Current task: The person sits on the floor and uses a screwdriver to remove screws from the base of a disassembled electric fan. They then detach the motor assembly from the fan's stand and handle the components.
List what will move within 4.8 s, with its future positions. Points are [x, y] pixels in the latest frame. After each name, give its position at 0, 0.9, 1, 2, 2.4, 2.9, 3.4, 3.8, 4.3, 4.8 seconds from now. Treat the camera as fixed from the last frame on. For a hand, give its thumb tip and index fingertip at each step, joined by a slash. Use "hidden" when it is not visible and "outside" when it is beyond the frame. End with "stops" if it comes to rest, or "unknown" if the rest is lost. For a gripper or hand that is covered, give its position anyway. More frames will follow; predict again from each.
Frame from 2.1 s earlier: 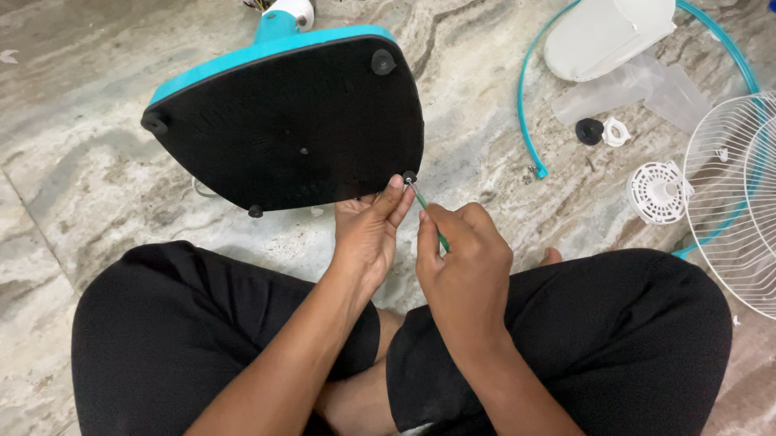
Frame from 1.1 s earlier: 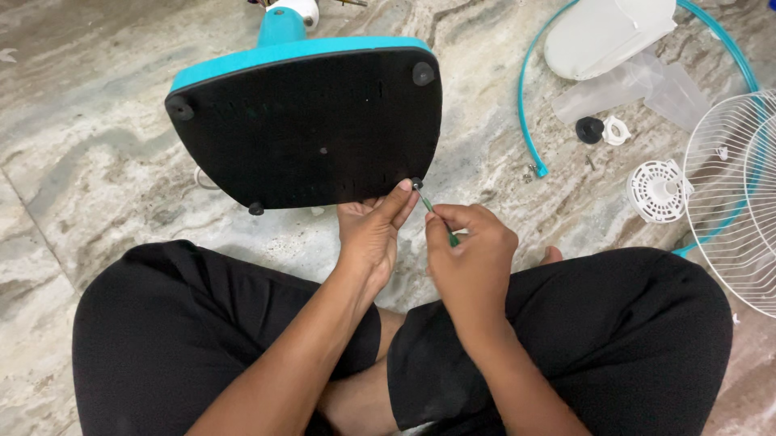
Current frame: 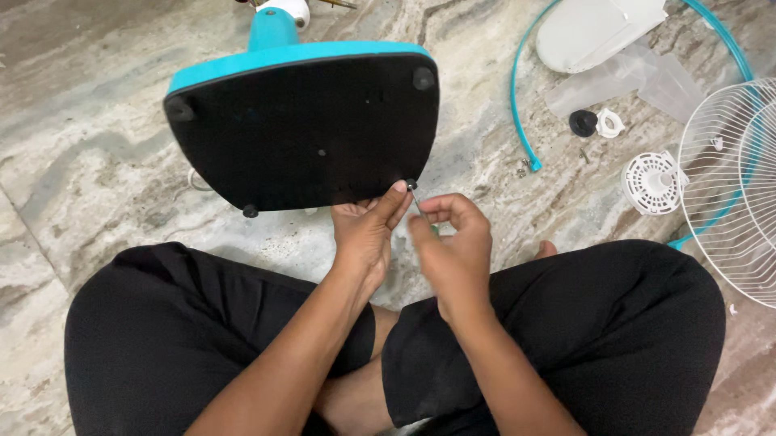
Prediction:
teal fan stand with black base and motor: [307, 124] [309, 125] [305, 129] [310, 127] [296, 128] [284, 116] [280, 117] [283, 116] stops
green-handled screwdriver: [430, 224] [424, 218] [424, 218] [433, 242] [424, 234] [434, 225] [424, 223] [427, 211] [422, 215] [427, 218]
left hand: [404, 188]/[375, 166] [405, 187]/[378, 164] [404, 189]/[379, 168] [409, 192]/[390, 174] [406, 188]/[386, 175] [401, 182]/[371, 155] [389, 180]/[366, 156] [391, 177]/[372, 158] [390, 177]/[370, 158] [393, 177]/[365, 156]
right hand: [414, 217]/[419, 208] [420, 215]/[423, 209] [412, 221]/[419, 208] [424, 209]/[418, 206] [413, 210]/[410, 207] [429, 232]/[436, 218] [417, 231]/[426, 214] [423, 212]/[433, 211] [415, 217]/[426, 204] [418, 215]/[407, 214]

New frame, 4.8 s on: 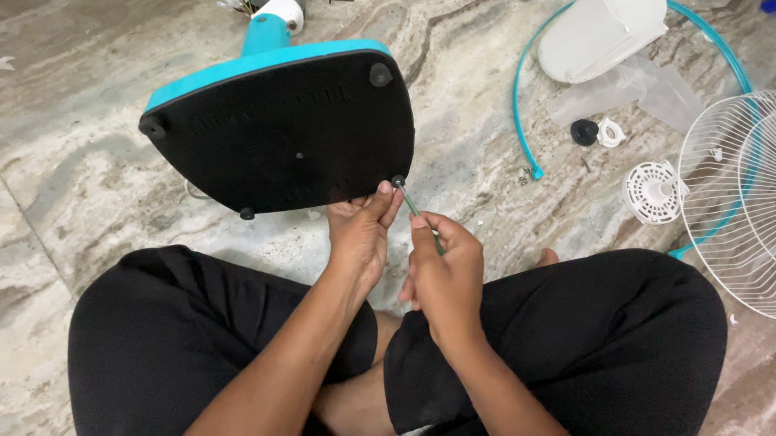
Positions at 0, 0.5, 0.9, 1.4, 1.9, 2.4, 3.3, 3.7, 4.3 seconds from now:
teal fan stand with black base and motor: [286, 125] [280, 127] [283, 124] [287, 128] [296, 132] [299, 135] [286, 120] [289, 120] [294, 114]
green-handled screwdriver: [424, 226] [418, 228] [418, 227] [412, 219] [417, 227] [413, 221] [430, 219] [429, 215] [415, 210]
left hand: [390, 185]/[364, 164] [387, 185]/[371, 176] [389, 184]/[365, 166] [390, 189]/[366, 173] [393, 193]/[371, 175] [392, 196]/[372, 182] [390, 187]/[363, 177] [389, 188]/[371, 177] [391, 188]/[368, 173]
right hand: [415, 223]/[404, 222] [410, 225]/[420, 218] [407, 218]/[417, 219] [413, 222]/[412, 223] [413, 224]/[413, 222] [416, 226]/[416, 221] [422, 222]/[429, 206] [411, 221]/[428, 200] [416, 226]/[422, 203]

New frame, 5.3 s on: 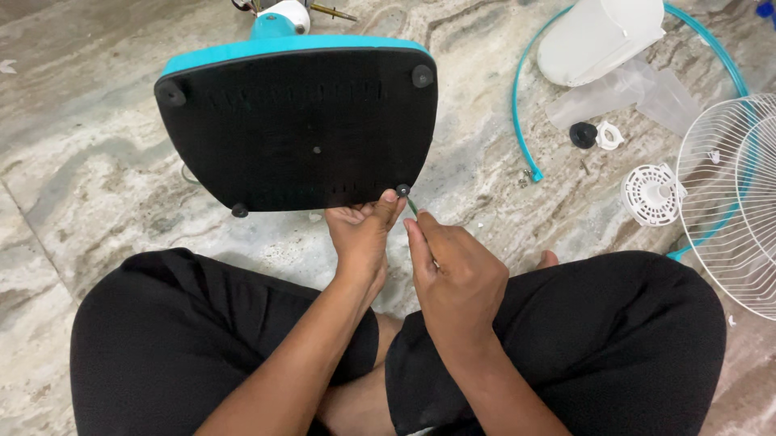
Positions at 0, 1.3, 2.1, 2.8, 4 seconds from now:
right hand: [408, 222]/[422, 210] [416, 221]/[426, 217] [412, 226]/[418, 225] [410, 230]/[422, 218] [416, 224]/[424, 228]

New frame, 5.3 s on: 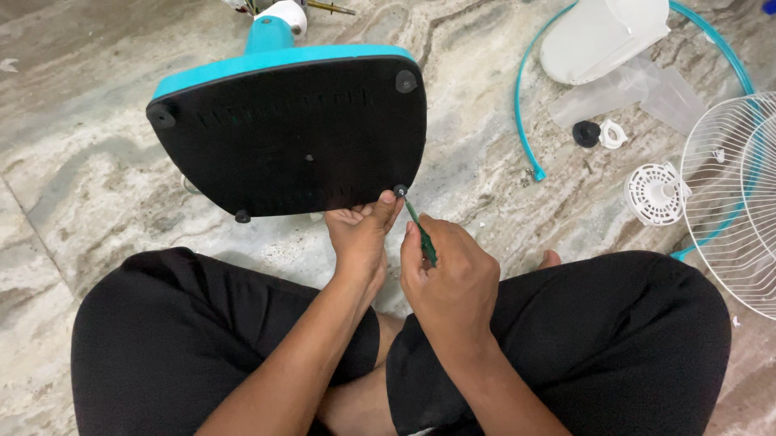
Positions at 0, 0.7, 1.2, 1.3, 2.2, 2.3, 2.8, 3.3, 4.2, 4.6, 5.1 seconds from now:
teal fan stand with black base and motor: [293, 127] [300, 123] [296, 124] [294, 129] [313, 123] [317, 124] [296, 129] [295, 122] [299, 124] [304, 124] [298, 127]
right hand: [412, 227]/[422, 218] [408, 226]/[422, 217] [410, 224]/[419, 232] [406, 229]/[420, 229] [415, 225]/[418, 227] [420, 218]/[421, 218] [411, 226]/[419, 229] [417, 223]/[418, 222] [414, 227]/[420, 235] [419, 222]/[418, 227] [412, 227]/[421, 221]

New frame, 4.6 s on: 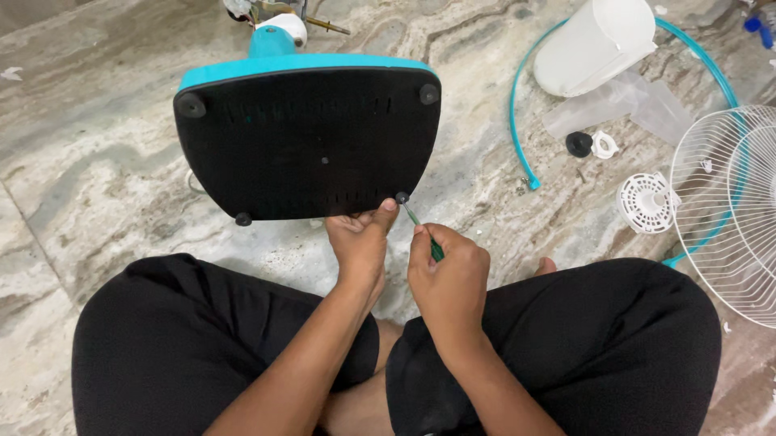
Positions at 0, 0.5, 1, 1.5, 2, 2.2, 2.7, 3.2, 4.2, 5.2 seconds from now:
green-handled screwdriver: [427, 236] [415, 226] [422, 230] [428, 231] [427, 232] [425, 231] [422, 233] [414, 221] [427, 233] [432, 237]
right hand: [419, 228]/[419, 233] [413, 232]/[421, 227] [420, 225]/[407, 226] [420, 228]/[425, 225] [420, 237]/[426, 215] [417, 237]/[423, 214] [414, 238]/[422, 215] [411, 237]/[418, 220] stops

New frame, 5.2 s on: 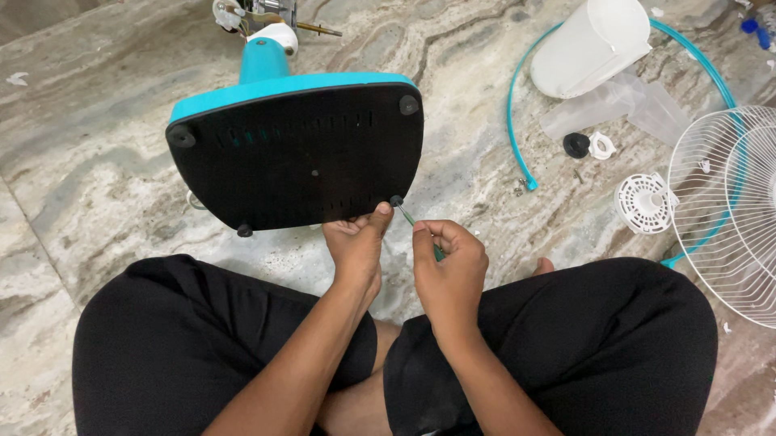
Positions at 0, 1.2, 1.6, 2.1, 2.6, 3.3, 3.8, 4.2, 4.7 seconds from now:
teal fan stand with black base and motor: [299, 145] [310, 145] [293, 148] [315, 136] [309, 146] [302, 161] [297, 181] [314, 182] [300, 195]
green-handled screwdriver: [427, 240] [416, 240] [412, 237] [413, 229] [413, 243] [452, 214] [440, 212] [442, 215] [468, 199]
left hand: [392, 203]/[372, 201] [394, 207]/[368, 197] [390, 204]/[366, 197] [392, 205]/[372, 198] [390, 206]/[365, 193] [393, 202]/[403, 210] [389, 208]/[403, 216] [373, 213]/[391, 229] [375, 204]/[377, 205]
right hand: [419, 225]/[415, 226] [422, 229]/[414, 234] [406, 236]/[413, 229] [413, 227]/[403, 228] [416, 231]/[405, 234] [420, 208]/[434, 185] [402, 220]/[425, 185] [410, 215]/[428, 190] [453, 197]/[446, 183]

